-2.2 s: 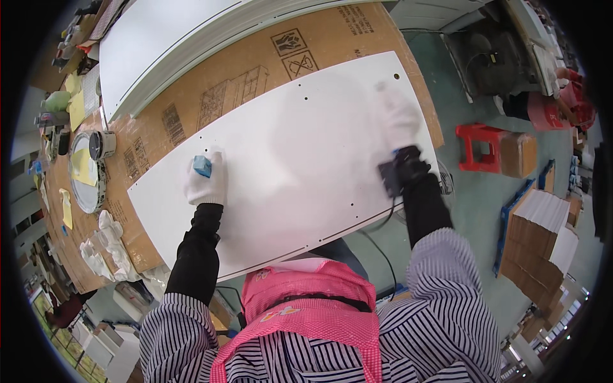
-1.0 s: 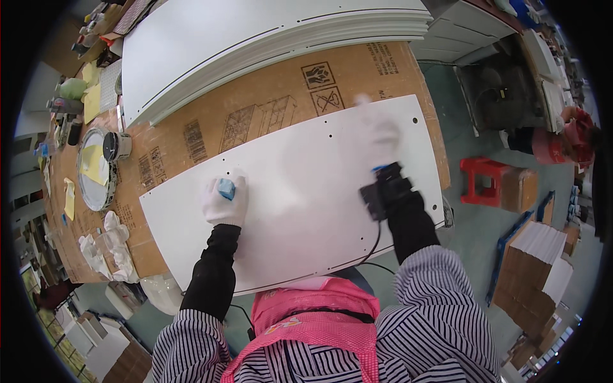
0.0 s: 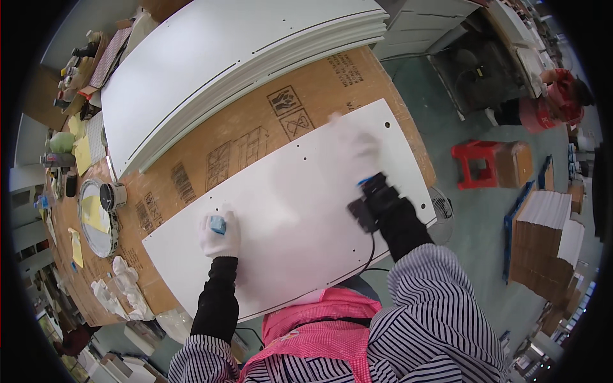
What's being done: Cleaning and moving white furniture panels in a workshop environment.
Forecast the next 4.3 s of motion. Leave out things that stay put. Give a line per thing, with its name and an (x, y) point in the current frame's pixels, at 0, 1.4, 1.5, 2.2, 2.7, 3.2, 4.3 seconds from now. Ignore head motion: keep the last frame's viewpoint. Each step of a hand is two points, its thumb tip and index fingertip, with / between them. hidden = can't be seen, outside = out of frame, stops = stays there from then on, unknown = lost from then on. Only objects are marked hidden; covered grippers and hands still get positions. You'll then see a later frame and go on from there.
small blue block: (217, 224) (208, 221) (209, 219) (209, 217) (173, 285) (144, 272) (144, 272)
black-handled scraper blade: hidden hidden hidden hidden (310, 263) (293, 256) (404, 276)
clear plastic bottle: hidden hidden hidden hidden (119, 287) (117, 289) (422, 254)
left hand: (226, 212)/(222, 223) (219, 206)/(216, 218) (221, 205)/(218, 217) (221, 205)/(216, 213) (183, 273)/(180, 274) (136, 279)/(125, 282) (400, 267)/(385, 243)
right hand: (359, 116)/(365, 114) (403, 239)/(401, 232) (435, 220)/(437, 213) (421, 225)/(425, 214) (310, 266)/(301, 258) (289, 261)/(284, 244) (410, 261)/(403, 264)

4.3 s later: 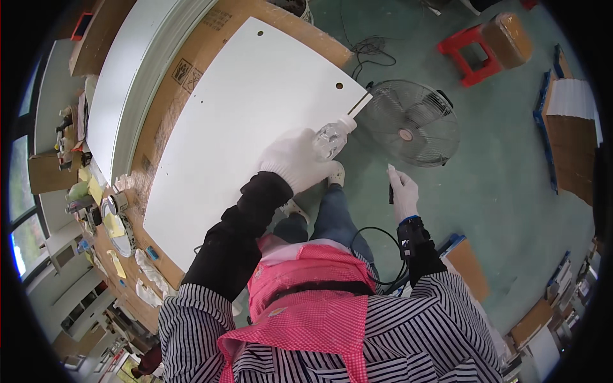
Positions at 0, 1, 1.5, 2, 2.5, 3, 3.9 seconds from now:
black-handled scraper blade: (391, 190) (390, 146) (378, 93) (378, 92) (377, 91) (372, 95) hidden
clear plastic bottle: (331, 139) (313, 147) (196, 171) (204, 178) stops
left hand: (332, 169)/(309, 147) (311, 175)/(289, 154) (225, 160)/(207, 150) (240, 157)/(230, 152) (243, 157)/(236, 155) (241, 159)/(231, 149) (242, 152)/(233, 151)
right hand: (391, 168)/(388, 175) (396, 131)/(390, 128) (376, 104)/(378, 97) (364, 125)/(362, 117) (377, 102)/(376, 96) (370, 109)/(370, 98) (356, 128)/(352, 118)

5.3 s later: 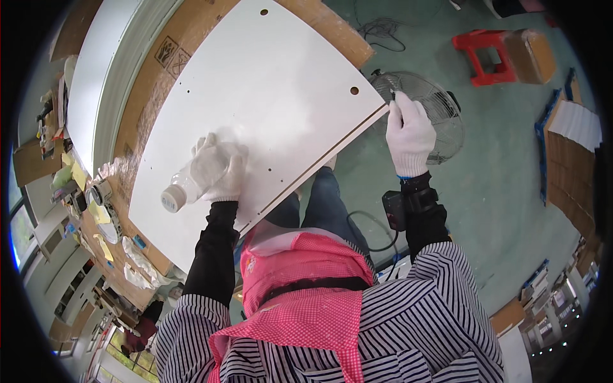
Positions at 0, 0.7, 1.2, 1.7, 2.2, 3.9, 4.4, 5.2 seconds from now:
black-handled scraper blade: (393, 97) (420, 99) (437, 101) (171, 235) (146, 238) stops
clear plastic bottle: (194, 179) (197, 179) (226, 143) (148, 260) (144, 266) stops
large white rag: (141, 262) (141, 262) (141, 262) (141, 262) (142, 267) (393, 91) (270, 187) (215, 184)
left hand: (239, 148)/(223, 143) (237, 152)/(214, 135) (236, 140)/(224, 130) (154, 244)/(152, 240) (152, 264)/(147, 265) (165, 189)/(153, 184) stops
right hand: (387, 113)/(387, 101) (378, 129)/(376, 113) (423, 92)/(429, 82) (168, 222)/(172, 214) (150, 225)/(151, 216) (405, 72)/(420, 66) (270, 197)/(259, 178) (210, 191)/(205, 179)

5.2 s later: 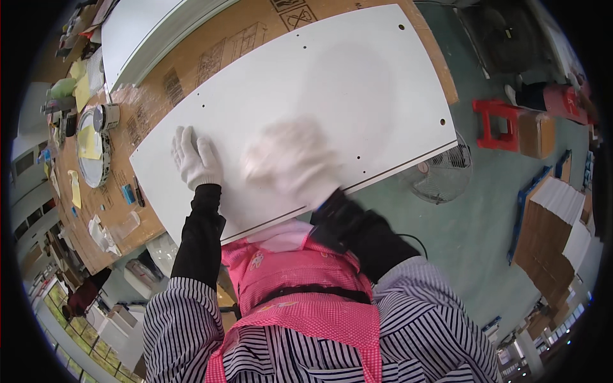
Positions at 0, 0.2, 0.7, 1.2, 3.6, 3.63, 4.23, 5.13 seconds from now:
large white rag: (283, 155) (465, 111) (252, 113) (412, 85) (197, 220) (192, 236) (193, 115) (300, 181)
left hand: (203, 139)/(188, 128) (208, 139)/(191, 128) (204, 143)/(191, 132) (207, 144)/(189, 133) (150, 209)/(155, 207) (150, 209)/(155, 207) (150, 212)/(157, 212) (146, 211)/(150, 207)
right hand: (268, 161)/(264, 146) (462, 102)/(463, 95) (247, 130)/(231, 112) (402, 77)/(399, 60) (198, 234)/(187, 221) (197, 245)/(189, 237) (189, 110)/(183, 93) (297, 180)/(291, 169)

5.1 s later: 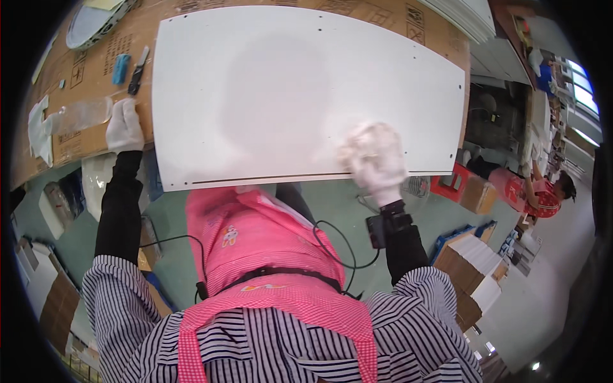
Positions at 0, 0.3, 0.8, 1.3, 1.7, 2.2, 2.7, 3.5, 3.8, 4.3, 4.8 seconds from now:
small blue block: (121, 69) (121, 69) (121, 69) (121, 69) (142, 34) (486, 93) (466, 76) stops
large white rag: (370, 149) (480, 187) (228, 75) (191, 56) (163, 43) stops
left hand: (129, 102)/(133, 100) (132, 99)/(132, 101) (150, 90)/(144, 98) (151, 91)/(148, 98) (148, 93)/(146, 100) (218, 106)/(224, 112) (313, 87)/(303, 96) (308, 87)/(297, 98) stops
right hand: (364, 147)/(369, 135) (463, 159)/(468, 157) (222, 86)/(219, 48) (138, 44)/(128, 29) (153, 39)/(149, 16) (486, 93)/(485, 91) (466, 81)/(468, 73) stops

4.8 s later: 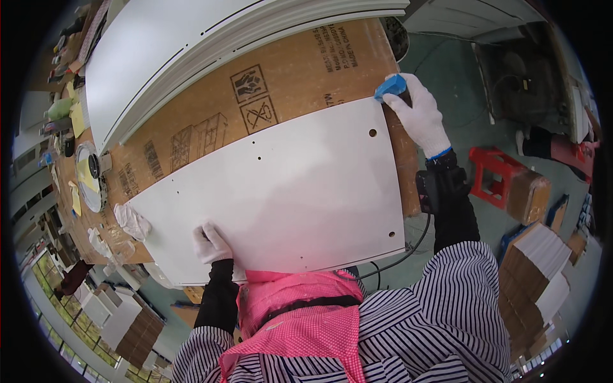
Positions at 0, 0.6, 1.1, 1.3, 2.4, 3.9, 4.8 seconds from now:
white furniture panel with drilled holes: (268, 199) (268, 199) (268, 199) (268, 199) (268, 199) (207, 226) (194, 237)
small blue block: (390, 88) (393, 94) (386, 83) (392, 101) (378, 251) (150, 190) (287, 229)
left hand: (205, 224)/(208, 227) (204, 224)/(207, 226) (205, 224)/(208, 227) (204, 224)/(207, 227) (201, 218)/(201, 219) (134, 216)/(132, 212) (180, 262)/(191, 262)
right hand: (390, 97)/(392, 82) (390, 99)/(393, 87) (385, 92)/(388, 78) (391, 112)/(395, 97) (387, 258)/(377, 245) (145, 193)/(146, 185) (282, 231)/(271, 221)

